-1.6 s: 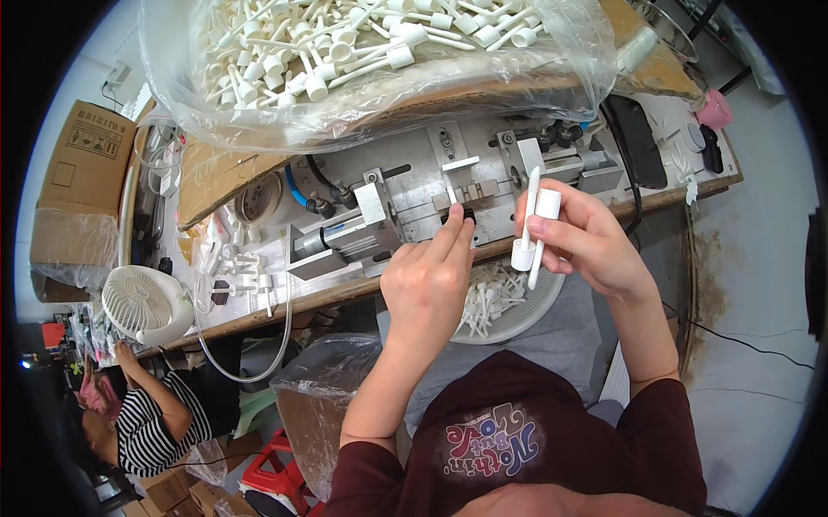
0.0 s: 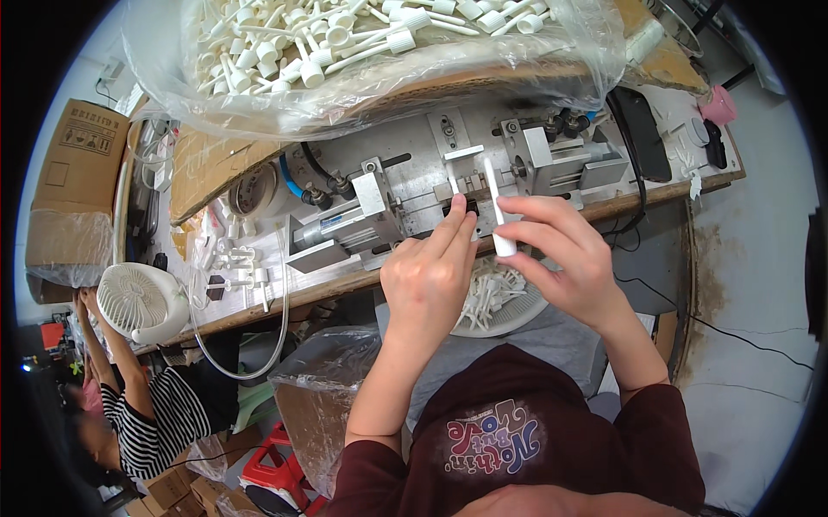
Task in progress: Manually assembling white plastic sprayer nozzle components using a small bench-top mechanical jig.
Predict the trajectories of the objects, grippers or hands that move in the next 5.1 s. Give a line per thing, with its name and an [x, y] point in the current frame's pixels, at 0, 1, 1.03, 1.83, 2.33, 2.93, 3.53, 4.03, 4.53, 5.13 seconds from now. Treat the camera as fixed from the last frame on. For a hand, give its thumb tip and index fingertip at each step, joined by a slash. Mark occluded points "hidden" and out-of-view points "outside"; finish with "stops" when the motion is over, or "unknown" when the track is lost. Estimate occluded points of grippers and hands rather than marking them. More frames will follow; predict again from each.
white plastic nozzle: [498, 213] [452, 186] [457, 204] hidden hidden hidden hidden hidden hidden hidden
bunch of white plastic nozzles: hidden hidden hidden [387, 11] [473, 238] [573, 180] [576, 211] [564, 209] [570, 218] [578, 193]
white plastic nozzle: hidden hidden hidden hidden hidden [460, 210] [456, 187] hidden hidden hidden
white plastic nozzle: hidden hidden hidden hidden hidden hidden hidden [468, 226] [455, 190] hidden
left hand: [469, 247]/[468, 221] [499, 330]/[490, 302] [497, 331]/[489, 303] [489, 312]/[485, 291] [448, 248]/[449, 204] [468, 256]/[466, 227] [470, 247]/[467, 219] [487, 275]/[477, 245] [472, 244]/[468, 223] [484, 271]/[477, 242]
right hand: [506, 261]/[508, 231] [467, 222]/[469, 198] [458, 197]/[462, 170] [442, 25]/[447, 16] [492, 241]/[484, 213] [540, 189]/[523, 204] [579, 174]/[521, 189] [543, 189]/[498, 201] [562, 184]/[538, 236] [542, 182]/[517, 203]

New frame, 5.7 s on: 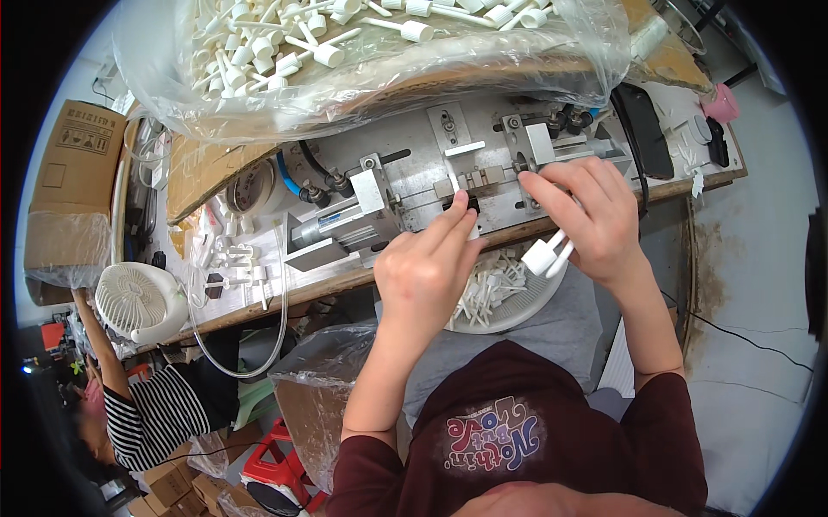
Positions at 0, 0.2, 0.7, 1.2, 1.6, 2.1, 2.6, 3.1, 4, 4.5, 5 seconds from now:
bunch of white plastic nozzles: [550, 252] [522, 276] hidden hidden hidden hidden hidden hidden hidden hidden hidden
white plastic nozzle: hidden hidden [590, 197] [534, 217] [451, 202] [455, 182] hidden hidden hidden hidden hidden
white plastic nozzle: hidden hidden hidden hidden hidden hidden [465, 214] [455, 183] hidden hidden hidden
white plastic nozzle: hidden hidden hidden hidden hidden hidden [480, 268] [540, 153] [456, 188] [454, 181] hidden
white plastic nozzle: hidden hidden hidden hidden hidden hidden hidden [317, 50] [307, 45] [335, 48] [441, 187]
left hand: [480, 249]/[474, 218] [515, 296]/[514, 247] [479, 242]/[470, 223] [496, 255]/[489, 223] [464, 245]/[457, 219] [471, 241]/[471, 216] [469, 250]/[455, 203] [468, 243]/[469, 221] [340, 44]/[306, 35] [365, 70]/[337, 49] [449, 243]/[453, 205]
right hand: [544, 218]/[529, 175] [522, 223]/[493, 183] [592, 175]/[556, 185] [536, 189]/[524, 206] [432, 18]/outside [419, 23]/[425, 4] [492, 232]/[472, 202] [542, 210]/[539, 178] [481, 248]/[475, 228] [473, 240]/[469, 223] [337, 16]/outside

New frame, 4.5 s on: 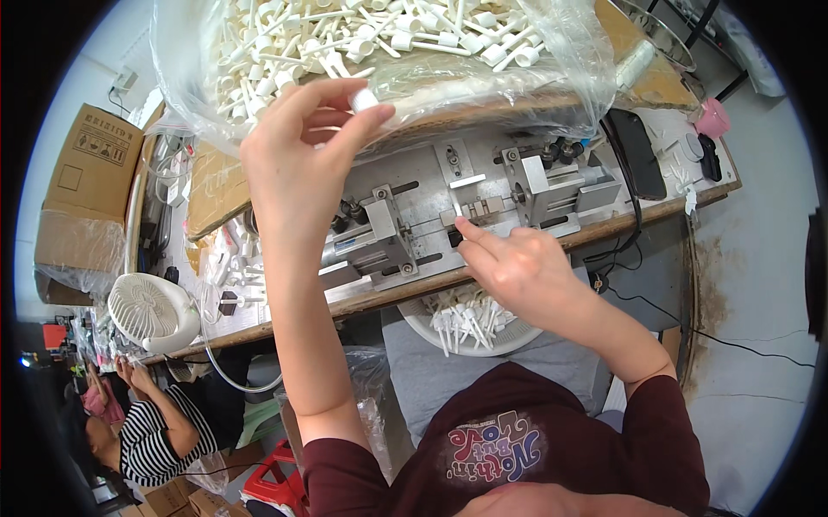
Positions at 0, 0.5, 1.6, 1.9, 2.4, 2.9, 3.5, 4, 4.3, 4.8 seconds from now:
white plastic nozzle: [353, 88] [446, 215] [458, 208] [464, 230] hidden hidden hidden hidden hidden hidden
bunch of white plastic nozzles: hidden hidden [443, 12] [467, 171] [548, 212] [539, 233] hidden hidden hidden hidden
white plastic nozzle: hidden hidden hidden hidden [467, 235] [458, 211] hidden hidden hidden hidden
white plastic nozzle: hidden hidden hidden hidden hidden hidden [478, 252] [460, 216] [458, 212] [461, 226]
white plastic nozzle: hidden hidden hidden hidden hidden hidden hidden [533, 253] [526, 258] [509, 248]
left hand: [379, 110]/[355, 89] [453, 266]/[457, 231] [470, 267]/[471, 243] [458, 249]/[455, 222] [470, 272]/[469, 245] [472, 267]/[472, 244] [494, 295]/[484, 262] [471, 268]/[474, 245] [469, 268]/[472, 243] [497, 291]/[502, 257]
right hand: [476, 264]/[472, 248] [351, 53]/[338, 27] [433, 40]/[440, 25] [463, 192]/[456, 149] [520, 223]/[511, 195] [523, 241]/[520, 216] [499, 266]/[493, 232] [519, 251]/[514, 244] [516, 257]/[513, 240] [497, 231]/[499, 237]

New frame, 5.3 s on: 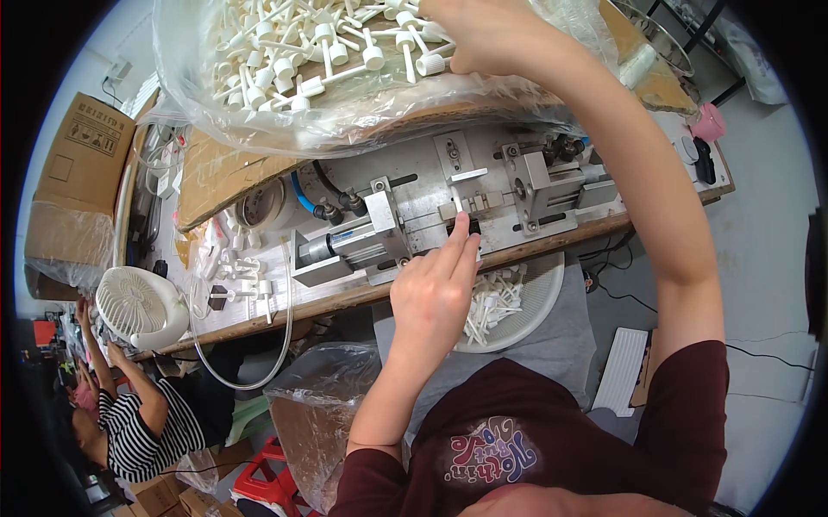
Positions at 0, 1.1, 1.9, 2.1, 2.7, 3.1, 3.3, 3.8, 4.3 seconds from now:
bunch of white plastic nozzles: hidden [500, 195] [563, 224] [563, 231] [531, 247] [553, 225] [556, 226] [516, 242] [532, 213]
white plastic nozzle: hidden hidden [459, 208] [458, 206] [467, 230] hidden hidden hidden hidden
white plastic nozzle: hidden hidden hidden hidden [510, 294] [464, 227] [459, 207] [464, 231] hidden
white plastic nozzle: hidden hidden hidden hidden hidden hidden hidden [514, 271] [458, 210]
left hand: [469, 263]/[469, 240] [476, 260]/[477, 227] [474, 266]/[475, 245] [472, 262]/[470, 239] [519, 325]/[511, 286] [476, 276]/[472, 249] [473, 263]/[473, 240] [511, 298]/[501, 256] [472, 263]/[470, 240]
right hand: [458, 45]/[450, 30] [468, 158]/[463, 176] [556, 194]/[542, 196] [560, 204]/[541, 205] [523, 224]/[505, 223] [532, 228]/[527, 203] [536, 227]/[535, 203] [515, 262]/[506, 228] [525, 241]/[531, 209]

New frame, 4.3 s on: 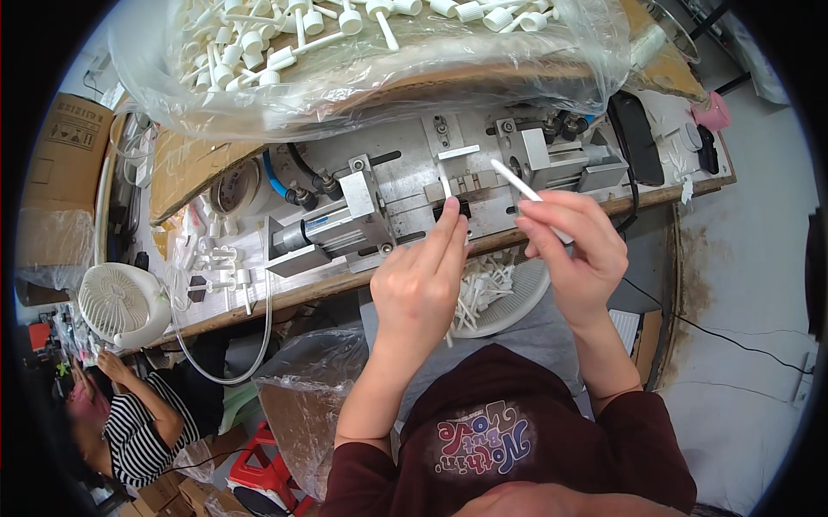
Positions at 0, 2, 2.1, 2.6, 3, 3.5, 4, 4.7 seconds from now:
white perforated plastic basket: [488, 291] [488, 291] [488, 291] [488, 291] [469, 292] [455, 275] [451, 289] [467, 292]
left hand: [463, 248]/[461, 223] [460, 329]/[435, 301] [465, 327]/[442, 297] [439, 317]/[423, 278] [352, 374]/[332, 370] [494, 335]/[492, 322] [487, 332]/[480, 309] [460, 328]/[460, 314]
right hand: [522, 227]/[530, 191] [486, 321]/[477, 303] [497, 309]/[489, 293] [464, 295]/[453, 273] [465, 322]/[460, 305] [479, 309]/[471, 299] [494, 312]/[481, 300] [490, 324]/[469, 309]

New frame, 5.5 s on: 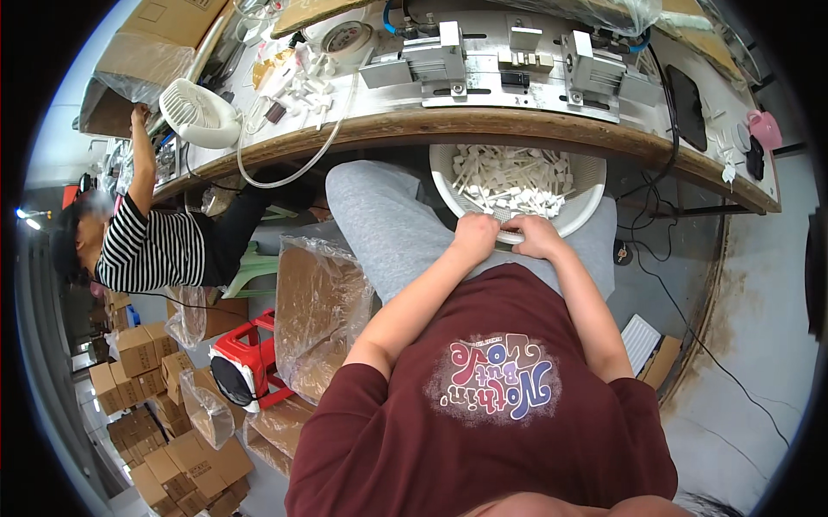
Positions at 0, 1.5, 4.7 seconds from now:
left hand: [488, 235]/[490, 233] [498, 199]/[499, 184] unknown
right hand: [515, 251]/[504, 229] [527, 196]/[521, 203] [518, 259]/[519, 250]

